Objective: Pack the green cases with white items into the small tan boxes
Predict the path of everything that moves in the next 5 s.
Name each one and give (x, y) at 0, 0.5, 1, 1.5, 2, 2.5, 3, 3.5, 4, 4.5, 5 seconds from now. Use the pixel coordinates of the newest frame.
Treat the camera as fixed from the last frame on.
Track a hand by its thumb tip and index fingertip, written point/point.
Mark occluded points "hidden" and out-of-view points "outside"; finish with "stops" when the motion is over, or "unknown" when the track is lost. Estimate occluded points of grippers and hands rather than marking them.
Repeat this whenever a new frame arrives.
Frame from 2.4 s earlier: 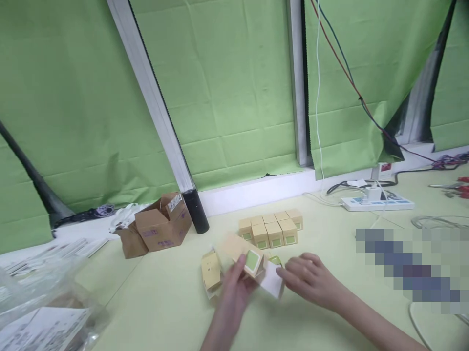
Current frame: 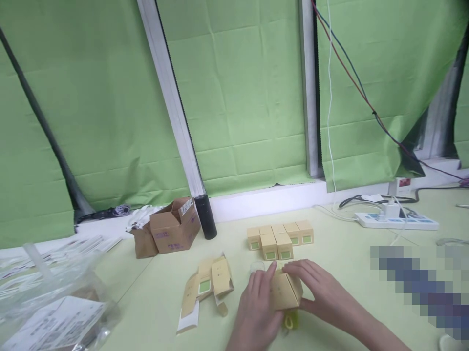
small tan box: (284, 291) (275, 287) (284, 291) (260, 271) (264, 276) (195, 274) stops
small tan box: (284, 246) (284, 246) (284, 246) (284, 246) (284, 246) (284, 246) (284, 246) (284, 246) (284, 246) (294, 249) (281, 276)
green case with white item: (285, 275) (285, 275) (285, 275) (285, 275) (285, 275) (285, 275) (285, 275) (285, 275) (280, 265) stops
green case with white item: hidden hidden hidden (292, 306) (308, 286) (310, 279) (298, 311) (291, 336) (292, 295) stops
clear plastic cover: hidden hidden hidden hidden hidden (318, 285) (289, 311) (263, 311) (266, 301) (271, 297) (271, 297)
left hand: (282, 308)/(278, 265) (261, 299)/(272, 289) (269, 300)/(284, 294) (267, 268)/(266, 263) (257, 263)/(268, 264) (199, 257)/(168, 259) (307, 344)/(280, 280) (263, 330)/(263, 307) (267, 311)/(267, 288) (274, 289)/(272, 264) (268, 294)/(273, 262)
right hand: (293, 298)/(283, 276) (297, 297)/(287, 294) (292, 292)/(291, 295) (295, 299)/(284, 282) (301, 284)/(298, 280) (308, 255)/(313, 273) (297, 280)/(313, 297) (279, 314)/(286, 318) (283, 270)/(283, 269) (299, 261)/(287, 242) (298, 290)/(301, 289)

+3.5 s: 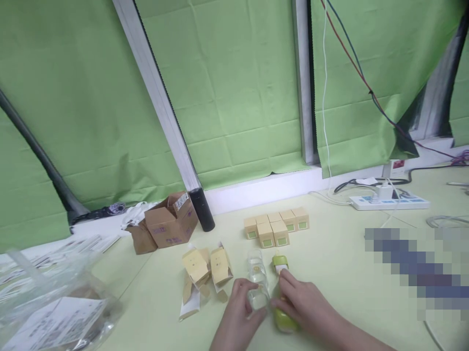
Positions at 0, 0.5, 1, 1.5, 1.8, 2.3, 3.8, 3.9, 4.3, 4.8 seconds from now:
small tan box: (280, 233) (280, 233) (288, 237) (274, 264) (271, 265) (257, 259) (187, 270) (196, 266) stops
green case with white item: (280, 264) (275, 252) stops
green case with white item: (286, 317) (287, 279) stops
green case with white item: hidden hidden hidden hidden hidden (300, 244) (310, 268) (313, 267) (285, 294) (300, 301)
clear plastic cover: (258, 298) (261, 288) stops
clear plastic cover: hidden hidden hidden hidden hidden (292, 245) hidden hidden (278, 306) (265, 309)
left hand: (259, 314)/(259, 293) (263, 296)/(263, 275) (269, 276)/(267, 253) (263, 281)/(267, 250) (261, 282)/(274, 272) (256, 271)/(249, 245) (168, 269)/(154, 272) (169, 266)/(152, 269) (299, 323)/(292, 287) (264, 325)/(260, 294)
right hand: (274, 298)/(281, 301) (278, 257)/(278, 256) (294, 248)/(281, 231) (291, 276)/(295, 275) (291, 272)/(282, 270) (307, 243)/(309, 248) (321, 279)/(310, 264) (322, 278)/(315, 266) (297, 298)/(300, 298) (302, 287)/(304, 295)

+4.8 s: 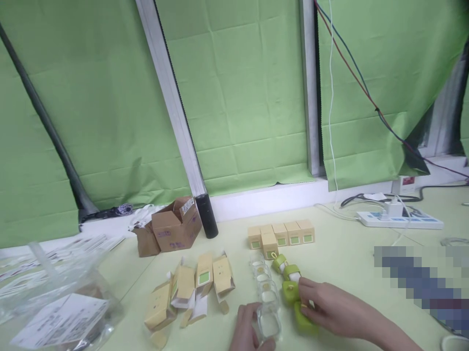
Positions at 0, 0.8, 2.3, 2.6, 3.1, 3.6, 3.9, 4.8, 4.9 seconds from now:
small tan box: (270, 244) (268, 239) (208, 289) (215, 297) stops
small tan box: (307, 232) (307, 232) (307, 232) (307, 232) (307, 232) (310, 235) (291, 266) (278, 275) (280, 277)
green case with white item: hidden hidden (287, 281) (287, 300) (313, 278) (319, 292) stops
clear plastic cover: (269, 323) (269, 305) stops
clear plastic cover: hidden hidden (286, 294) (282, 313) (273, 321) (269, 314) hidden hidden hidden
left hand: (267, 342)/(263, 307) (259, 288)/(252, 269) (257, 304)/(233, 268) (295, 326)/(287, 295) (273, 341)/(273, 306) (274, 321)/(259, 283) (292, 291)/(272, 250) (263, 293)/(278, 289) (267, 294)/(282, 291)
right hand: (307, 303)/(310, 312) (268, 248)/(265, 235) (292, 269)/(290, 276) (293, 279)/(289, 284) (309, 264)/(311, 268) (308, 236)/(308, 227) (302, 274)/(298, 253) (297, 285)/(290, 285) (297, 289)/(292, 289)

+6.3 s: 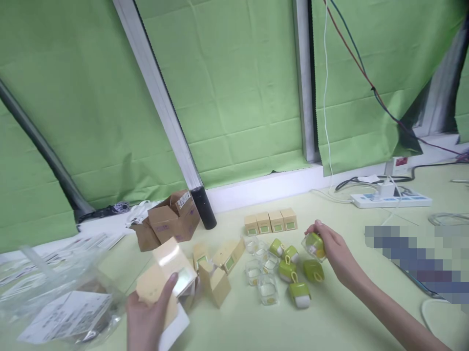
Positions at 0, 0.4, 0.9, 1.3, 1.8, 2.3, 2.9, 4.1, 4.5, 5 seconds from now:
small tan box: (215, 284) (215, 286) (264, 270) (263, 275) (195, 249) (199, 253) stops
small tan box: (163, 280) (162, 281) (163, 295) stops
small tan box: (289, 219) (289, 219) (289, 219) (289, 219) (289, 219) (289, 219) (289, 219) (273, 260) (229, 265) (251, 275)
green case with white item: (315, 246) (311, 252) (296, 272) (298, 278) (304, 275) (287, 271) (304, 250) (303, 245) stops
clear plastic cover: (311, 251) (309, 257) (309, 265) (309, 272) (309, 283) (283, 278) (248, 289) hidden (255, 283) (255, 283)
left hand: (182, 271)/(169, 275) (203, 277)/(181, 264) (252, 263)/(245, 250) (253, 271)/(247, 259) (202, 234)/(185, 238) (281, 280)/(273, 258) (246, 301)/(245, 278) (258, 275)/(273, 268) (237, 278)/(213, 261) (254, 270)/(255, 265)
right hand: (316, 224)/(306, 235) (311, 227)/(305, 242) (287, 281)/(279, 250) (287, 290)/(279, 264) (294, 245)/(295, 261) (288, 253)/(289, 264) (295, 237)/(297, 239) (278, 266)/(272, 267) (307, 227)/(299, 236) (282, 293)/(267, 287)

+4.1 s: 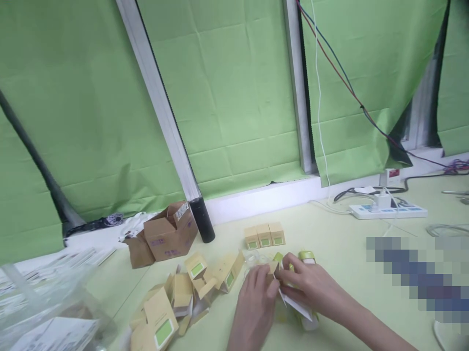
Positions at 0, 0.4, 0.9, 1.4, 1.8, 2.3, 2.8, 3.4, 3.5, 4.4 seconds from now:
small tan box: (276, 276) (230, 282) (254, 294) (177, 261) (203, 246) (217, 247) stops
small tan box: (277, 234) (277, 234) (277, 234) (277, 234) (277, 234) (277, 234) (277, 234) (277, 234) (277, 234) (274, 274)
green case with white item: hidden (306, 260) (303, 265) (299, 270) (295, 277) (291, 280) (284, 270) (299, 244) stops
clear plastic cover: hidden (306, 266) (300, 267) (295, 269) (291, 283) (287, 285) (275, 281) (247, 319) (248, 313) hidden
left hand: (262, 294)/(277, 285) (240, 298)/(213, 278) (258, 288)/(259, 282) (187, 250)/(160, 254) (214, 244)/(198, 243) (216, 257)/(214, 264) (290, 304)/(269, 267) (248, 337)/(245, 302) (248, 330)/(242, 294) (261, 294)/(270, 274)
right hand: (283, 284)/(277, 284) (311, 241)/(304, 250) (289, 314)/(272, 307) (296, 256)/(288, 253) (288, 262)/(293, 270) (287, 270)/(290, 276) (279, 260)/(289, 269) (292, 230)/(291, 225) (285, 228)/(283, 223) (290, 281)/(279, 281)

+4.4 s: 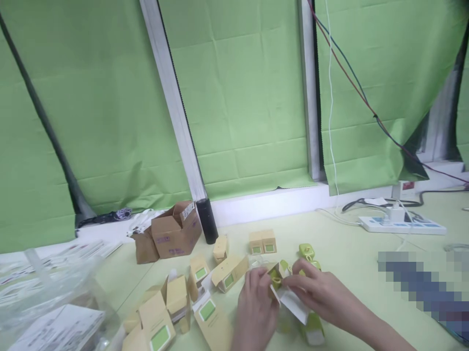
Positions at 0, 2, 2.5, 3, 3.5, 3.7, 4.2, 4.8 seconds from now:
small tan box: (279, 281) (181, 262) stops
small tan box: (269, 242) (269, 242) (269, 242) (273, 237) (287, 288) (282, 283) (276, 281) (272, 270)
green case with white item: hidden (316, 288) (333, 273) stops
green case with white item: hidden hidden hidden hidden hidden hidden (319, 254) (301, 298)
clear plastic cover: hidden (300, 309) hidden hidden hidden hidden (274, 340) (274, 340)
left hand: (266, 300)/(276, 280) (311, 327)/(297, 298) unknown
right hand: (297, 289)/(285, 288) (316, 268)/(315, 277) (316, 257)/(316, 255) (271, 245)/(268, 233) (300, 298)/(298, 299) (299, 295)/(288, 288) (334, 249)/(332, 259) (298, 292)/(281, 278)

